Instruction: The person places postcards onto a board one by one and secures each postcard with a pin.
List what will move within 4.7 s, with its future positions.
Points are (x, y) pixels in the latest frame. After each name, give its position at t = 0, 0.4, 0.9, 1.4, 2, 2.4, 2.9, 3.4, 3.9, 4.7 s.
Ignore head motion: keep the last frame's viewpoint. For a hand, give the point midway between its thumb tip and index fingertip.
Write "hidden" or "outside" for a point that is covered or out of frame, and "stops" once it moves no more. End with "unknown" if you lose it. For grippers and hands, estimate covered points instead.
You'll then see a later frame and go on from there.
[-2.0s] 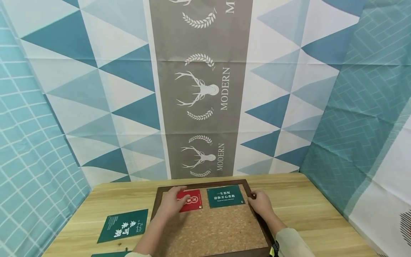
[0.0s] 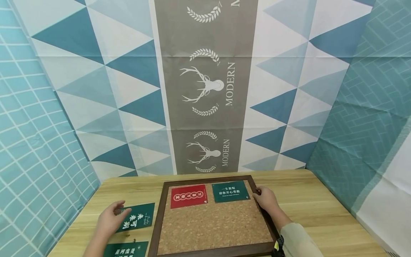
left hand: (122, 206) (112, 212) (105, 221) (108, 224) (110, 225) (110, 226) (110, 227) (101, 221) (104, 218) (105, 215)

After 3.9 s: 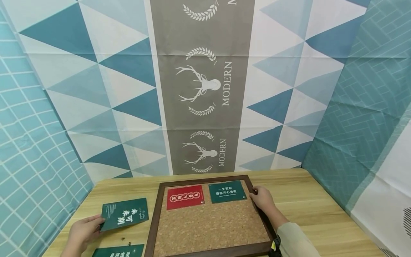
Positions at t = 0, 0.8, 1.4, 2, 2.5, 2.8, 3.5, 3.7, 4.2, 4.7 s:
green postcard with large white calligraphy (未来可期): (125, 214) (125, 213) (129, 209) (135, 210) (144, 211) (149, 212) (160, 214) (165, 216) (171, 217) (178, 219)
left hand: (98, 222) (98, 218) (103, 214) (108, 215) (116, 215) (121, 216) (133, 217) (137, 220) (145, 221) (151, 223)

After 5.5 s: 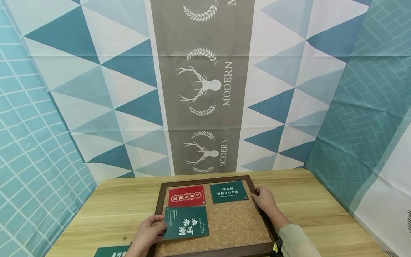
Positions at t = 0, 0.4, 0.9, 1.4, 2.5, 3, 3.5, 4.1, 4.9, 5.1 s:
left hand: (161, 224) (160, 227) (161, 231) (162, 231) (144, 229) (129, 229) (121, 236) (120, 240) stops

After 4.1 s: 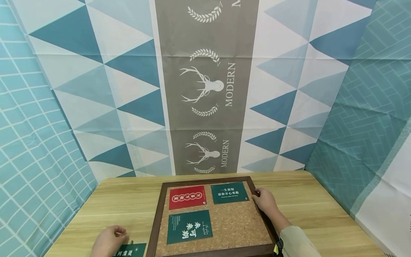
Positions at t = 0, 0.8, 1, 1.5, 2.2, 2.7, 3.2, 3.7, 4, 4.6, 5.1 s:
small metal pushpin: hidden (127, 238) (127, 237) (129, 229) (133, 223) (138, 223) (143, 224) (149, 224) (155, 225) (162, 229) (167, 232)
left hand: (120, 239) (121, 242) (121, 241) (123, 234) (128, 225) (131, 228) (138, 228) (145, 227) (150, 228) (158, 232) (163, 235)
right hand: (252, 195) (252, 195) (252, 195) (251, 195) (246, 192) (230, 194) (213, 202) (201, 213) (194, 220) (189, 231) (189, 235)

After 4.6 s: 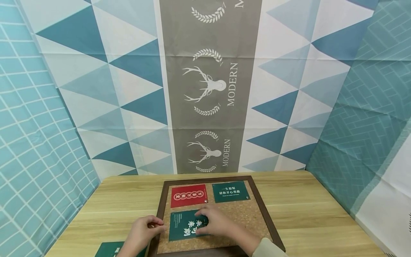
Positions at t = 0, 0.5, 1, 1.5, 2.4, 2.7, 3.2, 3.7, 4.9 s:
small metal pushpin: (164, 226) (169, 230) (172, 234) stops
left hand: (160, 229) (165, 233) (168, 237) (169, 241) (169, 242) (169, 239) stops

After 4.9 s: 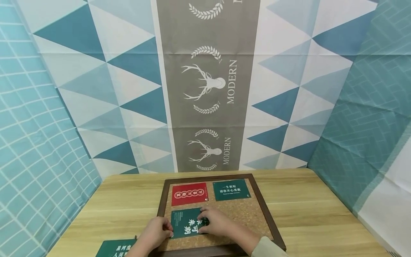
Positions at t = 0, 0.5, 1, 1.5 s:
left hand: (167, 236) (167, 237) (166, 233) (155, 232)
right hand: (193, 229) (194, 222) (206, 213) (219, 207)

